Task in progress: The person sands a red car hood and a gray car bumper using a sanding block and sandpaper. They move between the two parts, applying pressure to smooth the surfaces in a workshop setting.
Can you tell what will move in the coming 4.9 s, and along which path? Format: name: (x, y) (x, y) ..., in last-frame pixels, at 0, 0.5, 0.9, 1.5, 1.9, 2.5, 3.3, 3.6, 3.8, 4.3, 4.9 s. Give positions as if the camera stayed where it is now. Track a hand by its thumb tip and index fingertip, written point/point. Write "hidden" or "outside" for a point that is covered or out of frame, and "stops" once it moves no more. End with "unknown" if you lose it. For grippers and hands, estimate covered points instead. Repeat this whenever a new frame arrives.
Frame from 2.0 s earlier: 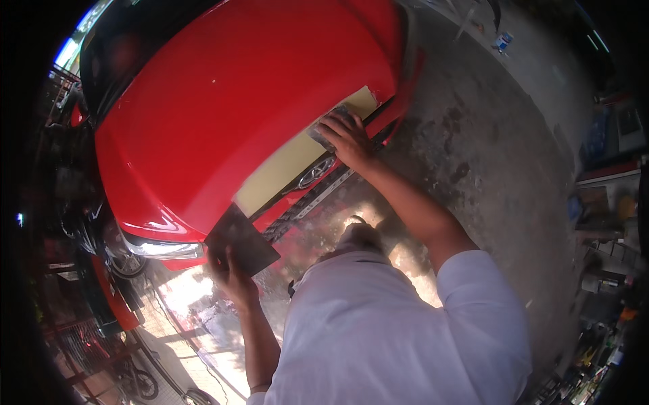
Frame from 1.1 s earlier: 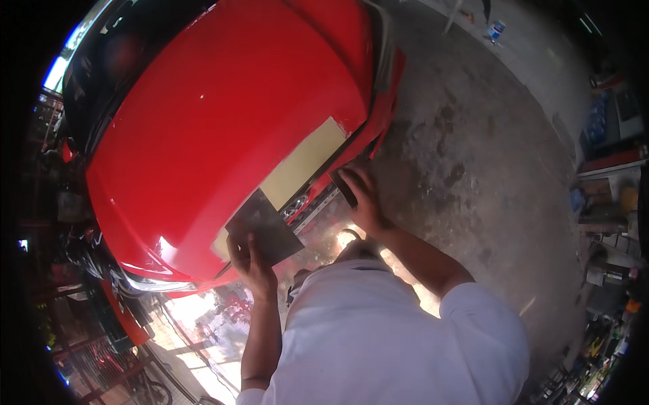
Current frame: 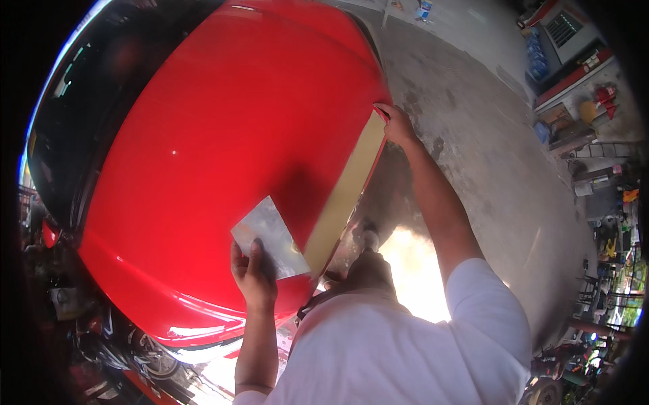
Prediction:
large metal putty plate: (270, 239) (273, 257) (262, 277) (259, 296) (261, 304) (261, 310) (283, 299) (310, 303) (280, 262) (252, 266) (232, 263)
small black-handled putty spreader: (381, 112) (387, 118) (374, 144) (356, 184) (342, 219) (321, 259) (317, 337) (364, 311) (348, 292) (353, 246) (377, 111)
left hand: (254, 242)/(248, 228) (259, 260)/(254, 242) (248, 279)/(242, 259) (244, 297)/(241, 276) (246, 304)/(245, 286) (244, 311)/(244, 290) (269, 300)/(264, 285) (301, 306)/(294, 284) (265, 277)/(250, 250) (235, 273)/(223, 253) (215, 268)/(201, 254)
right hand: (388, 122)/(377, 104) (380, 125)/(379, 108) (375, 154)/(366, 130) (354, 196)/(350, 170) (340, 226)/(336, 201) (320, 263)/(318, 241) (312, 346)/(313, 340) (341, 335)/(343, 314) (354, 296)/(337, 285) (353, 250)/(351, 234) (382, 122)/(371, 102)

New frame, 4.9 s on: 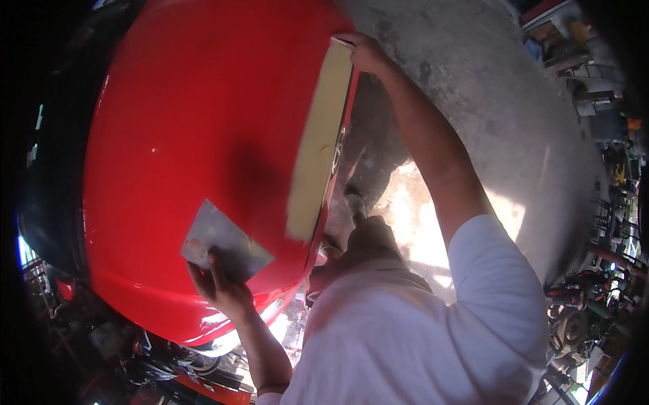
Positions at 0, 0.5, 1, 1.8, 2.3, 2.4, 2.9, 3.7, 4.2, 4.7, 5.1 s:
large metal putty plate: (223, 244) (232, 254) (233, 275) (228, 296) (235, 304) (236, 305) (243, 308) (280, 273) (227, 231) (237, 246) (234, 256)
small black-handled putty spreader: (344, 43) (350, 56) (356, 71) (350, 108) (344, 140) (341, 150) (321, 213) (333, 285) (357, 140) (365, 107) (347, 47)
left hand: (206, 255)/(192, 244) (220, 266)/(207, 250) (223, 284)/(213, 269) (219, 304)/(209, 288) (225, 310)/(214, 293) (227, 311)/(216, 294) (233, 315)/(222, 296) (268, 281)/(256, 263) (214, 253)/(187, 240) (222, 258)/(202, 245) (219, 267)/(206, 256)
right hand: (352, 52)/(335, 35) (351, 66)/(336, 45) (360, 82)/(344, 61) (355, 120)/(338, 96) (353, 153)/(333, 128) (350, 162)/(330, 137) (322, 218)/(310, 199) (331, 299)/(328, 284) (356, 149)/(349, 125) (363, 115)/(356, 93) (351, 53)/(337, 38)

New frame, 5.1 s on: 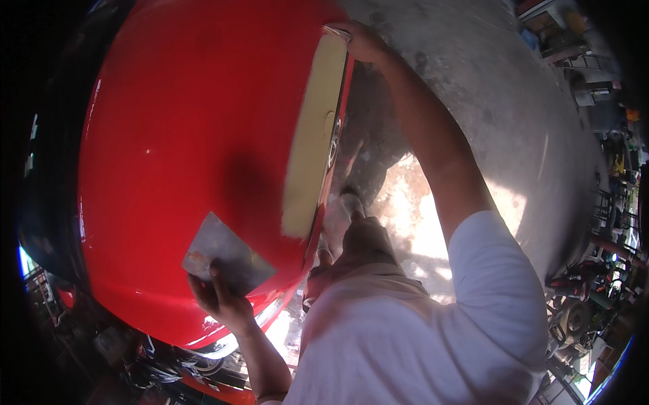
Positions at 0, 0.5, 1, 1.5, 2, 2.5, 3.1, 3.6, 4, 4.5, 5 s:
large metal putty plate: (225, 256) (230, 265) (229, 284) (229, 298) (232, 307) (235, 311) (256, 303) (272, 274) (265, 279) (268, 257) (239, 237)
small black-handled putty spreader: (338, 33) (339, 46) (335, 82) (332, 115) (322, 165) (315, 213) (314, 324) (377, 220) (377, 153) (353, 119) (339, 161)
left hand: (210, 268)/(196, 257) (216, 277)/(204, 262) (218, 294)/(206, 277) (220, 306)/(207, 289) (221, 311)/(211, 300) (224, 319)/(213, 303) (243, 311)/(232, 292) (259, 292)/(236, 271) (261, 297)/(232, 291) (264, 270)/(242, 261) (229, 255)/(203, 250)
right hand: (342, 39)/(327, 25) (337, 61)/(325, 40) (345, 96)/(321, 73) (345, 127)/(317, 105) (331, 171)/(305, 154) (326, 217)/(299, 202) (310, 321)/(295, 328) (382, 227)/(370, 215) (388, 158)/(368, 139) (370, 122)/(335, 114) (352, 172)/(330, 154)

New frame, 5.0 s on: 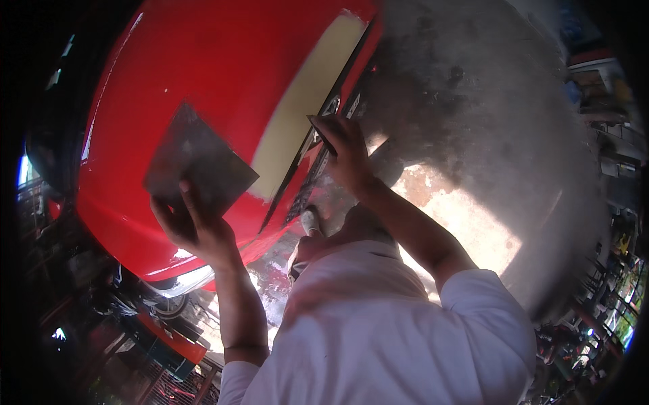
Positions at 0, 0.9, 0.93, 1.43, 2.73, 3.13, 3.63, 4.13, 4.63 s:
large metal putty plate: (198, 170) (207, 220) (207, 221) (196, 215) (181, 239) (189, 245) (243, 239) (249, 195) (417, 47)
small black-handled putty spreader: (322, 134) (364, 21) (365, 21) (359, 31) (288, 172) (268, 214) (279, 270) (433, 111) (478, 66)
left hand: (181, 181)/(166, 174) (194, 234)/(176, 222) (193, 235)/(177, 224) (180, 224)/(171, 211) (169, 246)/(162, 229) (177, 252)/(170, 234) (228, 245)/(220, 217) (236, 200)/(223, 177) (405, 43)/(388, 33)
right hand: (335, 149)/(314, 123) (372, 30)/(355, 13) (372, 29)/(355, 12) (366, 44)/(349, 22) (288, 176)/(279, 156) (271, 215)/(257, 200) (270, 275)/(260, 269) (430, 120)/(434, 104) (486, 75)/(483, 61)

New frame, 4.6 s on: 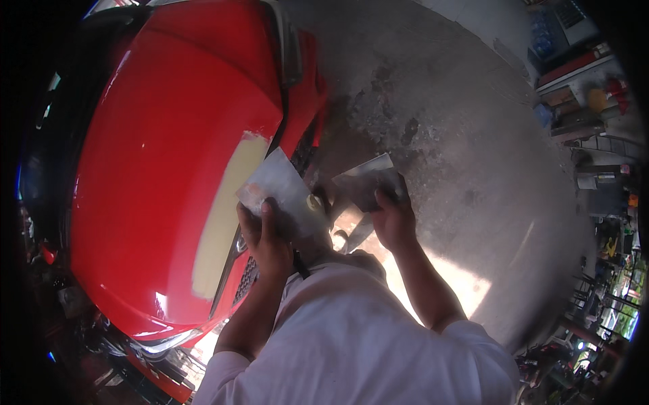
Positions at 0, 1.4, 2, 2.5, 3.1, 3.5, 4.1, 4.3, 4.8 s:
large metal putty plate: (283, 198) outside outside outside outside stops
small black-handled putty spreader: (369, 182) outside outside outside outside stops
left hand: (265, 204)/(256, 188) outside outside outside outside stops
right hand: (375, 194)/(378, 172) outside outside outside outside stops

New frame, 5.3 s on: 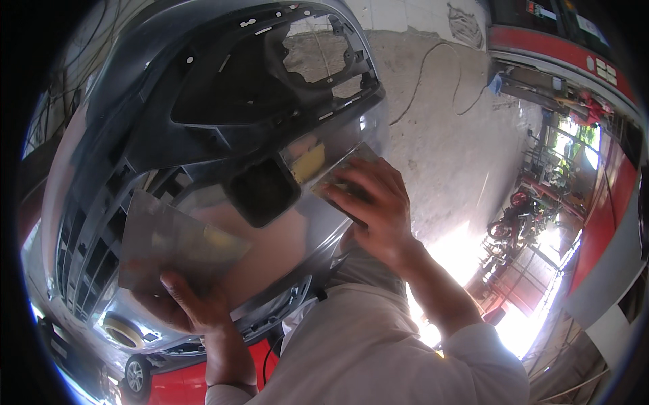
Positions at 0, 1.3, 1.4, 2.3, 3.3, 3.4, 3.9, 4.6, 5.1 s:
small black-handled putty spreader: (347, 179) (318, 171) (325, 182) (343, 188) (345, 174) (341, 175) (338, 175) (328, 180) (363, 186)
left hand: (164, 276)/(135, 263) (162, 278)/(133, 263) (164, 278)/(135, 263) (168, 280)/(138, 265) (178, 268)/(137, 265) (186, 263)/(146, 267) (186, 264)/(154, 267) (176, 270)/(141, 267) (163, 278)/(135, 265)
right hand: (350, 204)/(324, 184) (328, 199)/(298, 180) (334, 212)/(304, 192) (345, 222)/(322, 203) (339, 207)/(320, 189) (336, 205)/(318, 187) (331, 204)/(317, 187) (322, 214)/(305, 196) (373, 208)/(345, 185)

